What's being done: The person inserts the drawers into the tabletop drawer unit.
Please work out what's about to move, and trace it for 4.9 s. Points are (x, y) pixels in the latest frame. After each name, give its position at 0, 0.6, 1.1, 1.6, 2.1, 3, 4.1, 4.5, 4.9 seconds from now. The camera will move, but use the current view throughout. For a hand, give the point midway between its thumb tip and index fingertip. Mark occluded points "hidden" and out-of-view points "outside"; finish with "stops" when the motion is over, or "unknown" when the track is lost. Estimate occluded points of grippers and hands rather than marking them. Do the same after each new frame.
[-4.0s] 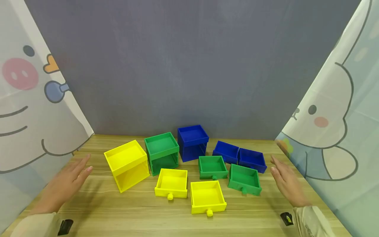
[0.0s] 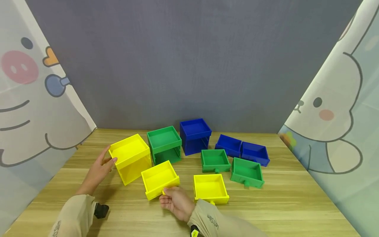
yellow plastic drawer: (160, 180) (148, 183) (145, 183) (144, 183) (144, 180) (143, 180) stops
right hand: (160, 195) (150, 198) (146, 198) (146, 196) (145, 195) (143, 194) (142, 191) stops

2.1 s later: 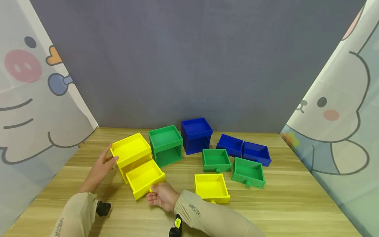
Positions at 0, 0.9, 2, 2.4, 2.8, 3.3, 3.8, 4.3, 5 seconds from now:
right hand: (146, 194) (144, 193) (143, 190) (145, 189) (145, 188) (144, 188) (142, 190) (142, 188) (141, 187)

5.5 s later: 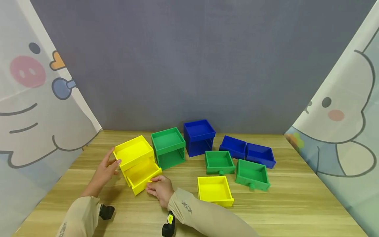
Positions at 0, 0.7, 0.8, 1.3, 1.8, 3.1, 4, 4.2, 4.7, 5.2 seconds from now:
right hand: (144, 187) (143, 186) (142, 186) (142, 184) (141, 182) (138, 180) (138, 179) (138, 179) (139, 194) (188, 203)

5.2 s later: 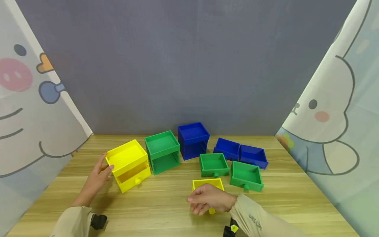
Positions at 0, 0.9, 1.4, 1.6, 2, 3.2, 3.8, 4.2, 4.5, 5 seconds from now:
yellow plastic drawer: (208, 186) (208, 186) (210, 194) (210, 194) (209, 192) (191, 189) (178, 182) (163, 184) (152, 187) (142, 185)
right hand: (185, 207) (214, 222) (212, 220) (211, 218) (209, 214) (196, 207) (182, 201) (168, 201) (156, 204) (145, 201)

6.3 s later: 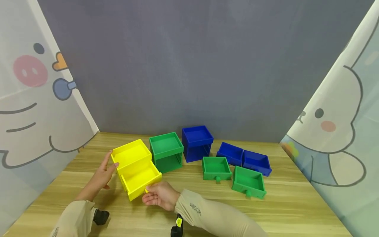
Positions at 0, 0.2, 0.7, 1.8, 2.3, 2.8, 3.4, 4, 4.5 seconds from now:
yellow plastic drawer: (141, 178) (140, 177) (140, 177) (138, 174) (138, 173) (137, 171) (136, 170) (136, 167) (135, 167)
right hand: (140, 194) (139, 192) (139, 192) (137, 187) (138, 186) (138, 182) (136, 178) (134, 176) (134, 175)

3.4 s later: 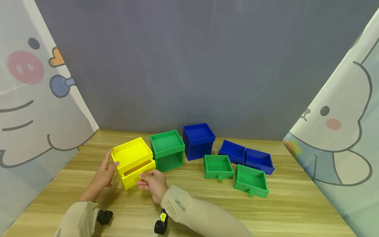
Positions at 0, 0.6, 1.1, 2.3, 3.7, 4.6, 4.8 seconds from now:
left hand: (109, 157) (109, 157) (109, 157) (108, 148) (152, 138) (151, 147) (152, 146)
right hand: (136, 178) (135, 175) (134, 175) (183, 180) (222, 186) (217, 180) (219, 179)

